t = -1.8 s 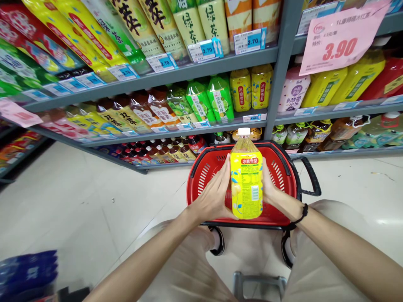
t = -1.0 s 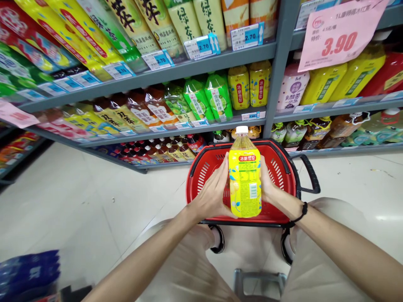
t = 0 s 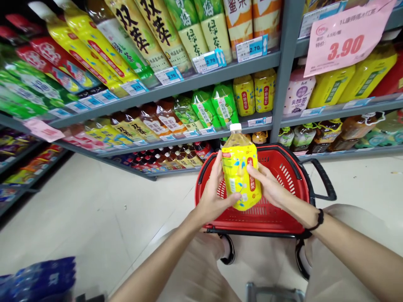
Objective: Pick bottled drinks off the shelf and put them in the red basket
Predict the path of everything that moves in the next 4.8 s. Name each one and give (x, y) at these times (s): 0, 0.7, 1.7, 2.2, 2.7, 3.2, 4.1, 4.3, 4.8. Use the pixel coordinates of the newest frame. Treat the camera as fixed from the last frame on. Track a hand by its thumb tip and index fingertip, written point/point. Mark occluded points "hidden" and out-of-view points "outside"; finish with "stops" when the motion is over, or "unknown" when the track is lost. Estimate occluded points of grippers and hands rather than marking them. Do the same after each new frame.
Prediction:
yellow pear drink bottle with white cap: (241, 171) (226, 183) (226, 177) (211, 178) (214, 180) (215, 180) (224, 177) (226, 177) (232, 175)
left hand: (243, 199)/(222, 152) (205, 166)/(215, 161) (211, 173)/(220, 159) (186, 157)/(215, 156) (193, 158)/(212, 152) (186, 158)/(207, 156) (181, 154)/(206, 151) (187, 155)/(202, 147) (219, 179)/(203, 149)
right hand: (245, 165)/(240, 164) (251, 156)/(235, 175) (226, 196)/(236, 175) (222, 192)/(219, 193) (223, 210)/(232, 188) (226, 209)/(233, 186) (245, 176)/(248, 195) (249, 175)/(246, 192) (252, 172)/(238, 184)

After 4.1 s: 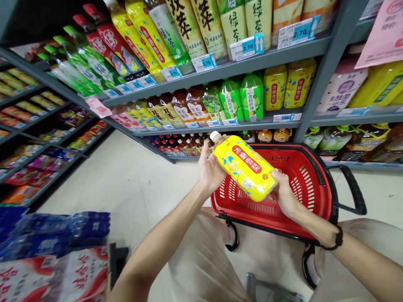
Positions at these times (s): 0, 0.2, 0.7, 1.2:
yellow pear drink bottle with white cap: (246, 167) (248, 168) (254, 167) (248, 168)
left hand: (208, 139)/(229, 140) (214, 140)/(227, 136) (243, 167)/(228, 137) (243, 176)/(225, 141)
right hand: (269, 169)/(267, 188) (272, 169)/(265, 185) (274, 166)/(257, 177) (263, 170)/(251, 180)

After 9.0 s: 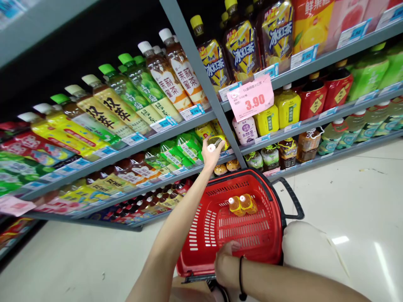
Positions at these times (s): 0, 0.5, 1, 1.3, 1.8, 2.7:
yellow pear drink bottle with white cap: (218, 142) (211, 147) (190, 211) (184, 219) (191, 213) (187, 223)
left hand: (223, 141)/(211, 135) (203, 143)/(198, 140) (145, 195)/(161, 190) (154, 202)/(168, 199) (176, 220)/(168, 193) (180, 232)/(175, 197)

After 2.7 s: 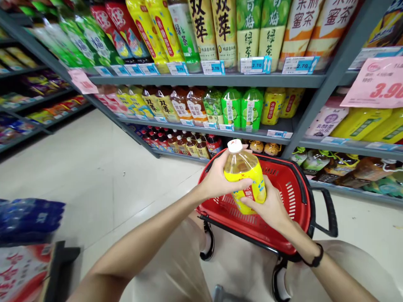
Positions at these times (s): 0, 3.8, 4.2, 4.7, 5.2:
yellow pear drink bottle with white cap: (244, 179) (270, 185) (263, 180) (253, 177) (245, 183)
left hand: (253, 184)/(250, 149) (273, 225)/(282, 187) (255, 181)/(265, 160) (255, 166)/(247, 152) (235, 148)/(244, 154)
right hand: (240, 198)/(250, 181) (286, 164)/(249, 165) (276, 167)/(252, 168) (252, 178)/(255, 174) (256, 185)/(235, 188)

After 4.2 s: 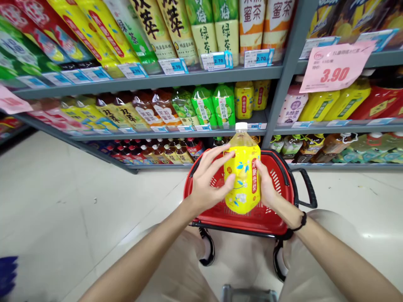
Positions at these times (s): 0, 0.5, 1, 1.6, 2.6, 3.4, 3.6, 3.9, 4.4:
yellow pear drink bottle with white cap: (242, 173) (234, 172) (226, 180) (221, 186) (222, 188) (225, 170) (228, 169) (227, 172) (225, 178)
left hand: (234, 176)/(238, 154) (233, 161)/(224, 149) (207, 147)/(222, 151) (204, 149)/(222, 156) (207, 152)/(224, 159) (213, 162)/(224, 147) (224, 169)/(226, 148) (224, 173)/(226, 152) (214, 171)/(222, 153)
right hand: (253, 158)/(233, 163) (233, 174)/(237, 169) (236, 179)/(219, 187) (220, 190)/(217, 186) (217, 198)/(221, 187) (218, 192)/(235, 164) (222, 190)/(240, 161) (226, 191)/(241, 161) (238, 184)/(239, 166)

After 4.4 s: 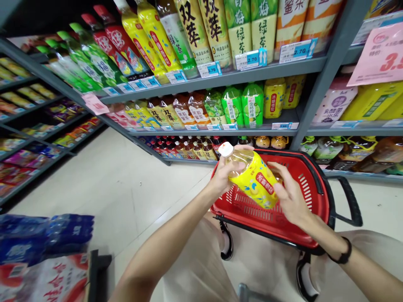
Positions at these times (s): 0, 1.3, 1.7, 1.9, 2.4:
yellow pear drink bottle with white cap: (253, 176) (255, 199) (247, 175) (244, 175) (255, 172)
left hand: (245, 167)/(251, 151) (235, 162)/(255, 161) (225, 141)/(240, 144) (225, 141)/(236, 144) (232, 143)/(240, 150)
right hand: (267, 183)/(267, 165) (263, 175)/(241, 182) (272, 172)/(246, 176) (258, 186)/(249, 178) (279, 163)/(267, 171)

